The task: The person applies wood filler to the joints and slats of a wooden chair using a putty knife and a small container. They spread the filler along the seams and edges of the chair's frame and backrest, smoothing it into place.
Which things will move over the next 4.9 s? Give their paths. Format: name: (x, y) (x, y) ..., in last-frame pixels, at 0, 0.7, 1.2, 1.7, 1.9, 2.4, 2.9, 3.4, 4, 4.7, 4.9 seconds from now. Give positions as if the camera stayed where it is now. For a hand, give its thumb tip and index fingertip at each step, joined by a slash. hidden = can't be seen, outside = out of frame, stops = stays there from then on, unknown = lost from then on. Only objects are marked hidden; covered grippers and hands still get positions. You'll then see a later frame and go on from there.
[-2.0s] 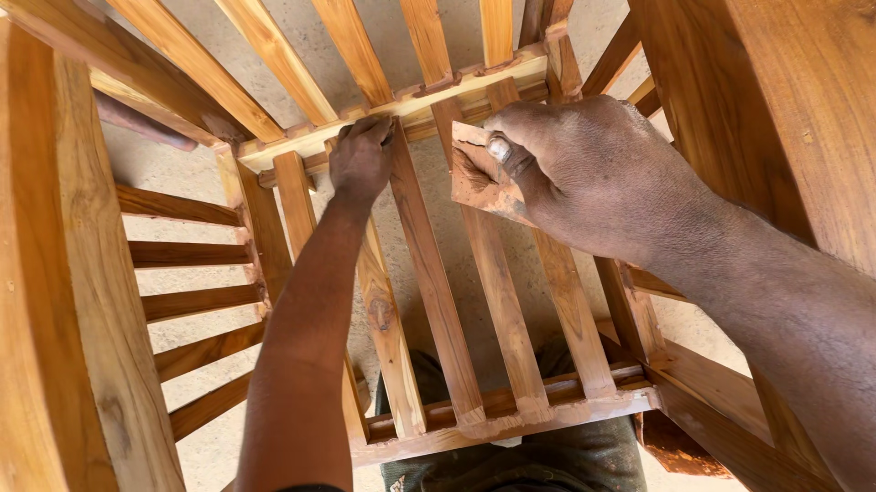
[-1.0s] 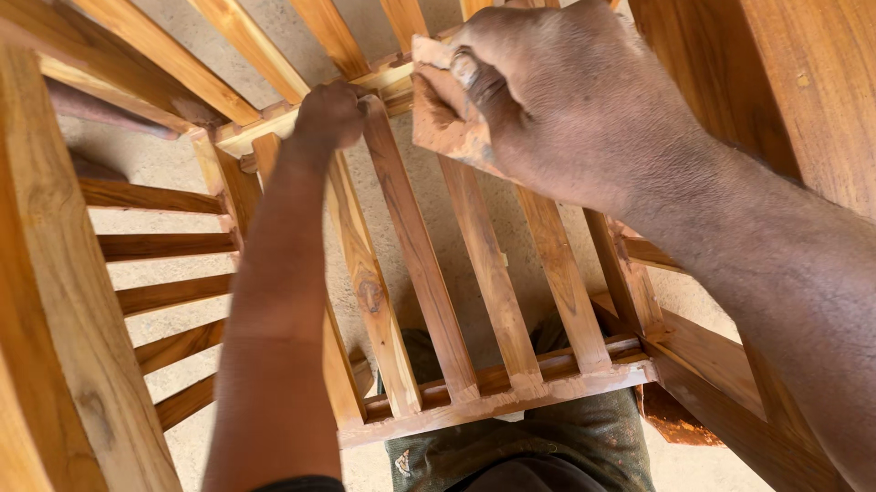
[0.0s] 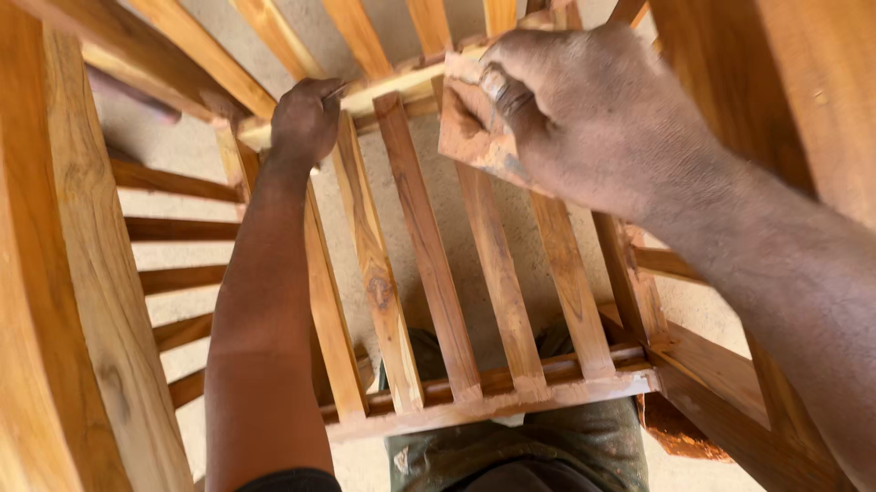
metal scraper plate loaded with wood filler: (480, 123) (478, 137) (480, 145) (486, 149) (486, 154) (480, 159) (488, 152) (516, 111) outside outside outside
dark filler-smeared metal putty blade: (335, 92) (333, 114) (332, 129) (287, 153) (291, 156) (332, 204) (380, 260) (436, 325) (505, 448) outside outside
left hand: (336, 92)/(341, 83) (311, 112)/(317, 116) (330, 136)/(341, 141) (282, 159)/(290, 140) (283, 164)/(292, 142) (268, 148)/(271, 130) (293, 162)/(291, 165) (415, 327)/(426, 308) outside/(499, 445) outside outside
right hand: (497, 87)/(500, 81) (484, 96)/(492, 93) (497, 112)/(499, 114) (500, 113)/(507, 112) (497, 119)/(503, 120) (490, 114)/(506, 131) (501, 112)/(515, 130) (536, 47)/(521, 76) (565, 482)/(541, 482) outside outside

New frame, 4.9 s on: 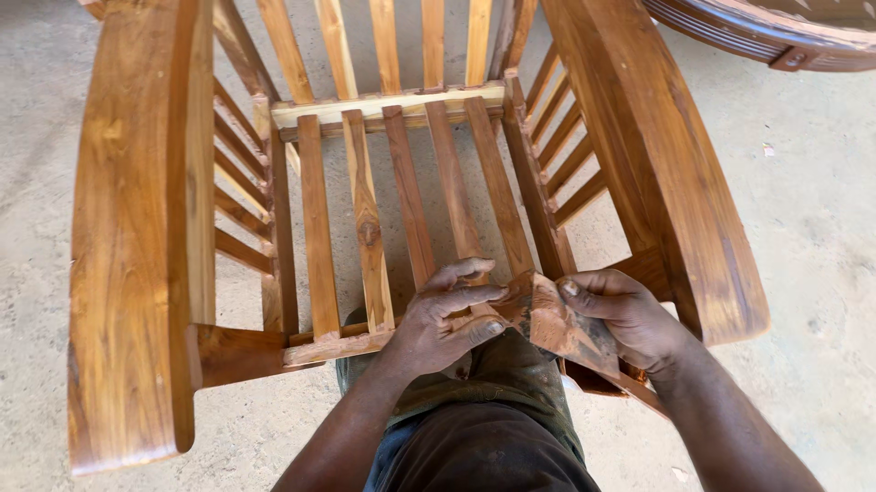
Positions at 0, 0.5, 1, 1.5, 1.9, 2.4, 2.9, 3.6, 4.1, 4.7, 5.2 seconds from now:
metal scraper plate loaded with wood filler: (567, 325) (594, 171) (538, 37) (525, 50) (531, 63) (536, 73) (538, 76) (535, 69) stops
dark filler-smeared metal putty blade: (517, 303) (555, 142) outside (509, 17) (515, 28) (518, 38) (519, 41) (516, 35) (517, 39) (513, 36) (509, 37)
left hand: (498, 334)/(503, 295) (434, 258)/(436, 253) (355, 172)/(351, 166) (324, 107)/(295, 104) (328, 106)/(294, 107) (334, 100)/(295, 102) (339, 96)/(301, 101) (319, 105)/(293, 103) (329, 106)/(296, 103) (353, 100)/(328, 101) (371, 109)/(338, 103)
right hand: (567, 292)/(556, 303) (616, 141)/(595, 155) (554, 5)/(554, 28) (527, 15)/(523, 31) (535, 29)/(531, 52) (542, 39)/(535, 60) (544, 41)/(537, 61) (538, 35)/(535, 54) (540, 41)/(537, 58) stops

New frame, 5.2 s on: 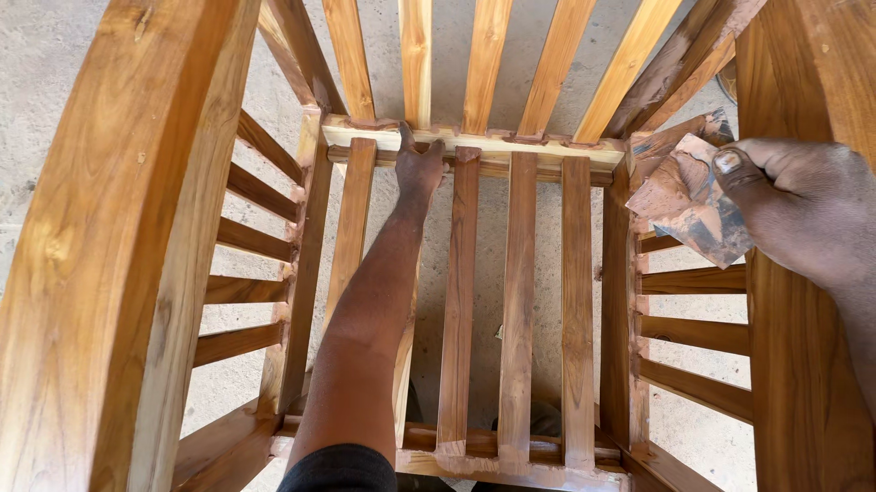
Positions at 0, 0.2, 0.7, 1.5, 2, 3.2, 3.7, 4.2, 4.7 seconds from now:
metal scraper plate loaded with wood filler: (691, 200) (690, 201) (691, 202) (688, 200) (690, 203) (680, 211) (668, 219) stops
dark filler-smeared metal putty blade: (673, 138) (674, 139) (675, 142) (670, 140) (672, 143) (670, 148) (666, 156) stops
left hand: (440, 142)/(402, 122) (436, 136)/(395, 121) (445, 141)/(398, 125) (463, 134)/(426, 126) (439, 136)/(405, 122) (462, 145)/(463, 144) (472, 165)/(480, 140) (446, 162)/(471, 151) (446, 170)/(481, 151)
right hand: (720, 166)/(709, 182) (723, 164)/(708, 180) (724, 167)/(718, 186) (721, 165)/(713, 178) (722, 168)/(714, 185) (712, 176)/(710, 192) (708, 185)/(704, 214) stops

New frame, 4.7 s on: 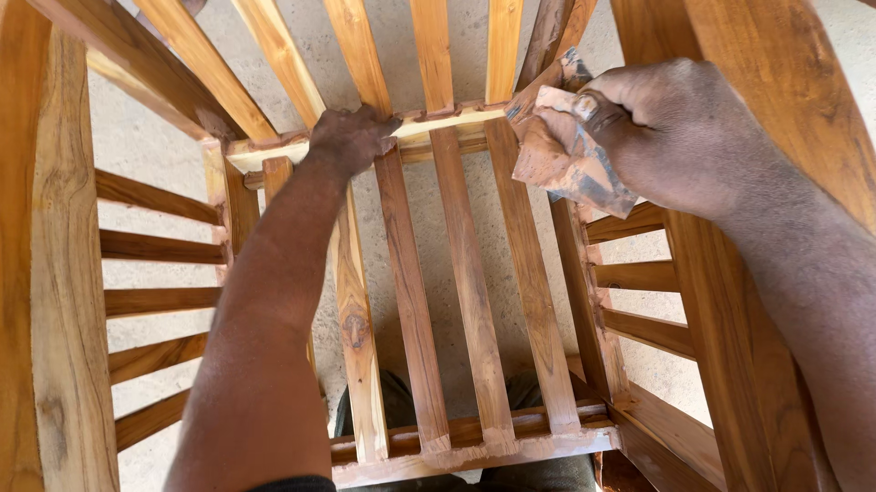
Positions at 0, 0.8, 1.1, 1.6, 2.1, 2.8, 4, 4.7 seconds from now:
metal scraper plate loaded with wood filler: (569, 153) (570, 155) (569, 156) (562, 163) (596, 104) (589, 109) (576, 117) (570, 115)
left hand: (368, 153)/(400, 125) (330, 165)/(369, 129) (330, 159)/(364, 130) (412, 151)/(444, 123) (476, 144)/(507, 117) (493, 150)/(499, 119) (552, 126)/(548, 131) (560, 152)/(557, 142)
right hand: (595, 107)/(599, 133) (598, 109)/(602, 129) (590, 111)/(599, 137) (587, 115)/(596, 147) (686, 26)/(666, 86) (672, 39)/(661, 103) (663, 62)/(638, 89) (652, 72)/(628, 95)

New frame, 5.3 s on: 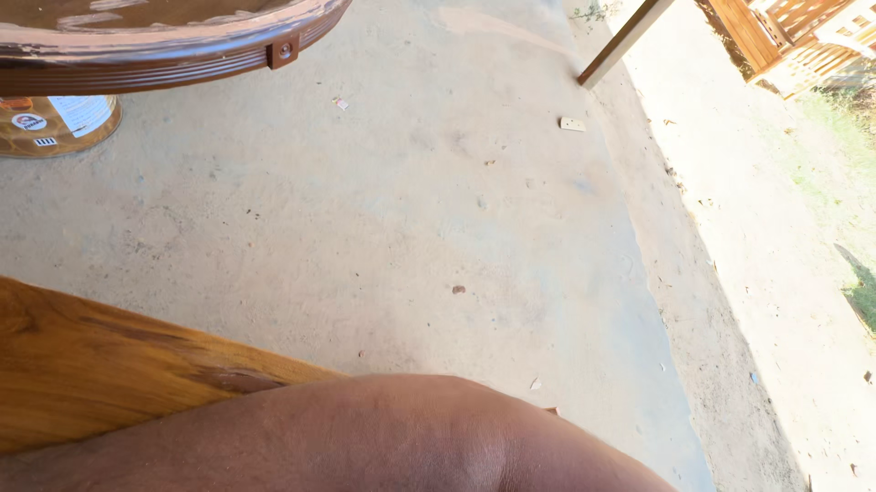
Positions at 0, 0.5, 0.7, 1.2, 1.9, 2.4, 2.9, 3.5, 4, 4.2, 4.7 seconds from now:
left hand: (197, 246)/(181, 241) (83, 301)/(62, 291) (59, 312)/(36, 303) outside (39, 320)/(7, 317) (26, 322)/outside (32, 324)/outside outside (48, 318)/outside (55, 316)/outside (58, 326)/outside

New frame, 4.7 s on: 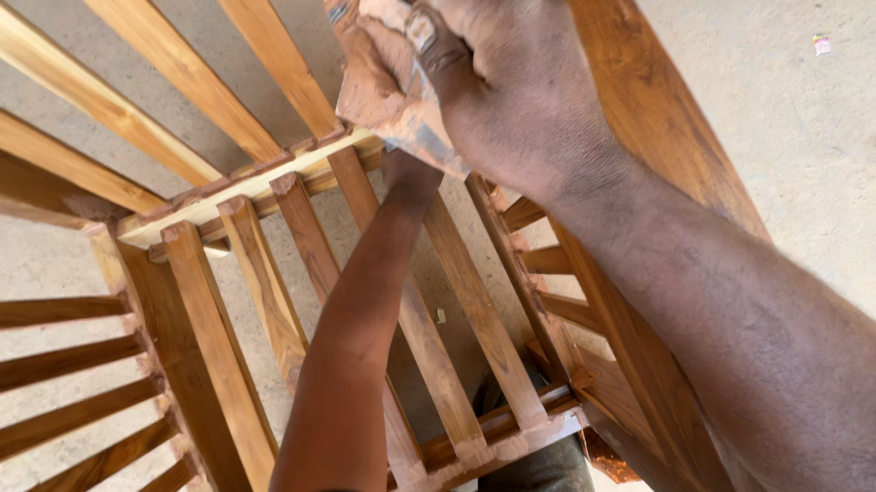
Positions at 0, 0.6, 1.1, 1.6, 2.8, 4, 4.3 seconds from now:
metal scraper plate loaded with wood filler: (394, 90) (424, 88) (420, 260) (517, 456) (525, 320) outside outside
dark filler-smeared metal putty blade: (341, 16) (364, 17) (336, 231) (431, 431) (452, 287) (424, 485) outside
left hand: (458, 124)/(439, 92) (436, 224)/(423, 192) (338, 426)/(301, 389) outside outside outside outside
right hand: (438, 17)/(404, 14) (442, 26)/(455, 65) (412, 222)/(401, 222) (501, 433)/(494, 419) (540, 289)/(517, 281) (545, 488)/(529, 478) outside

